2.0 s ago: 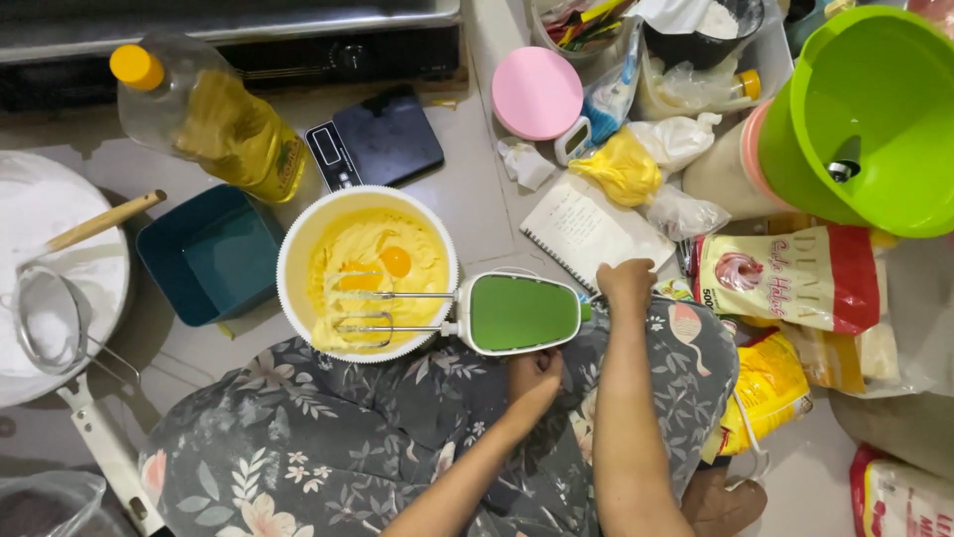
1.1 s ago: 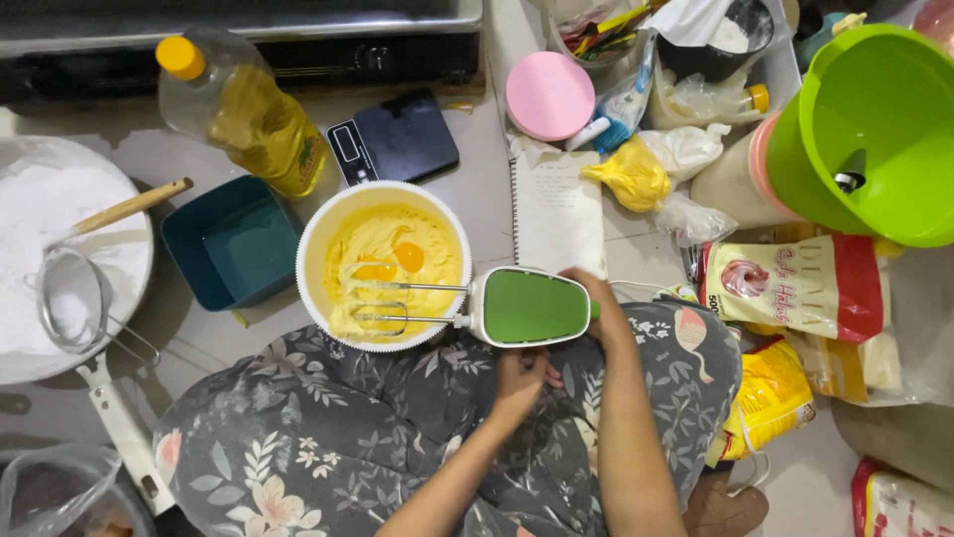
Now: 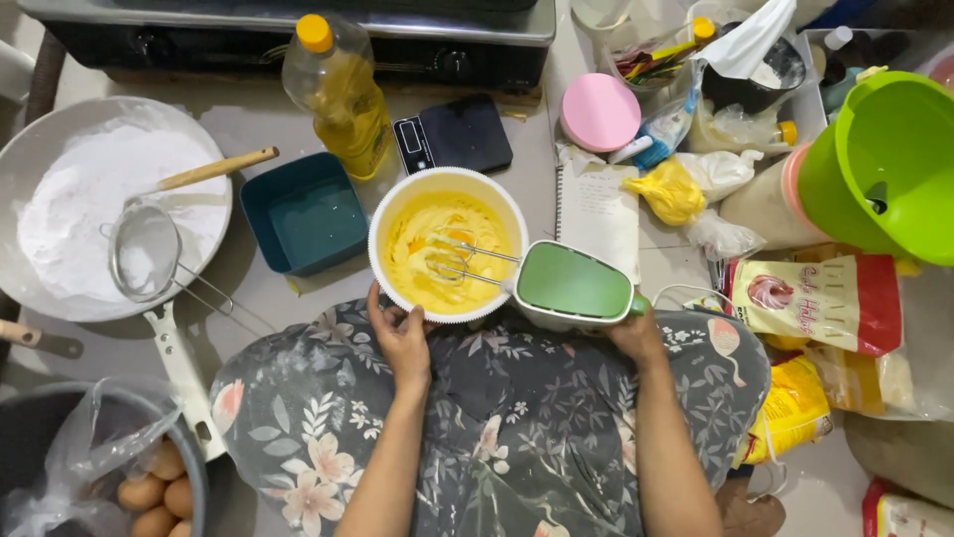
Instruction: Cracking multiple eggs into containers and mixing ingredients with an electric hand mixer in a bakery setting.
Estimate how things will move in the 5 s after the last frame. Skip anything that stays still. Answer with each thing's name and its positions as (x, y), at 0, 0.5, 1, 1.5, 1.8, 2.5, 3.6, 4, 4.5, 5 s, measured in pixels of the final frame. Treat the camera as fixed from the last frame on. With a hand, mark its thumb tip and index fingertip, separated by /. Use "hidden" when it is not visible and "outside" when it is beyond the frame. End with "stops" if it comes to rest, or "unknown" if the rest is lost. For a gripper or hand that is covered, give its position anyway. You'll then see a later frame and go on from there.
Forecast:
white and green electric hand mixer: (572, 286) (494, 297) (495, 304) (498, 315) (503, 309) (463, 277) (447, 270) (450, 260) (542, 304) (444, 263)
white mixing bowl of yellow batter: (449, 245) (444, 237) (453, 257) (453, 259) (455, 257) (454, 257) (459, 257) (464, 256) (461, 253) (457, 246)
left hand: (416, 308)/(370, 285) (393, 293)/(362, 258) (398, 310)/(370, 277) (409, 320)/(369, 289) (410, 320)/(370, 289) (408, 319)/(369, 287) (395, 289)/(375, 267) (426, 318)/(385, 288) (426, 319)/(374, 291) (449, 319)/(404, 308)
right hand: (587, 319)/(602, 285) (503, 352)/(513, 307) (482, 291)/(513, 296) (490, 291)/(518, 305) (503, 276)/(523, 303) (469, 266)/(481, 274) (440, 251)/(432, 192) (452, 231)/(469, 176) (552, 289)/(550, 223) (445, 245)/(452, 183)

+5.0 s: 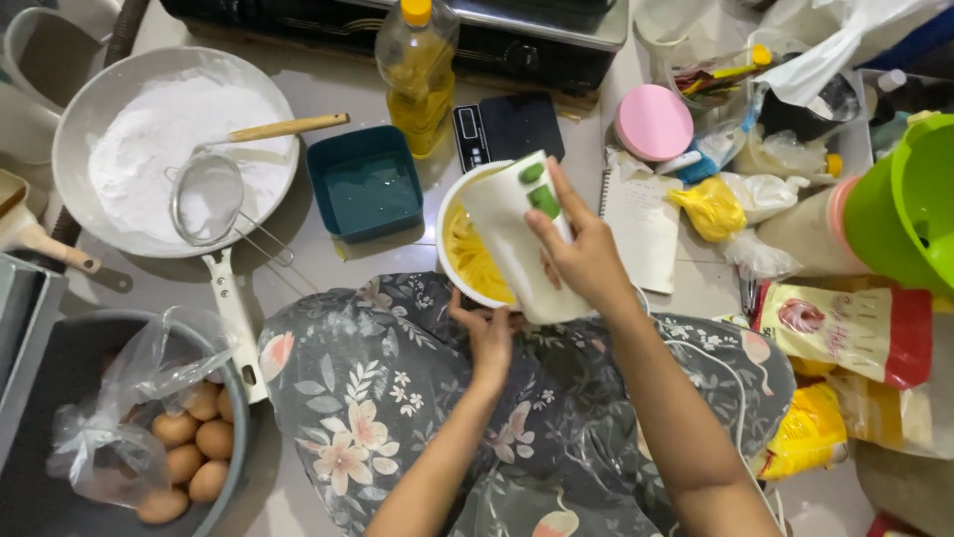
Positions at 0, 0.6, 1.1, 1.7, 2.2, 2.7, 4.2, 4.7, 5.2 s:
white and green electric hand mixer: (528, 239) (542, 217) (591, 241) (546, 261) (548, 219) (611, 292) (519, 231) (568, 237) (540, 279)
white mixing bowl of yellow batter: (507, 236) (516, 236) (530, 232) (522, 242) (513, 239) (522, 231) (505, 249) (507, 244) (514, 240)
left hand: (496, 303)/(452, 288) (505, 293)/(468, 276) (475, 248)/(462, 224) (506, 306)/(460, 272) (452, 250)/(428, 214) (478, 280)/(439, 243) (470, 300)/(428, 261) (471, 296)/(429, 262) (480, 290)/(439, 261)
right hand: (532, 222)/(546, 165) (552, 184)/(576, 137) (604, 220)/(624, 166) (551, 237)/(567, 180) (553, 187)/(570, 137) (619, 277)/(630, 213) (514, 215)/(504, 158) (577, 216)/(589, 161) (546, 259)/(549, 200)

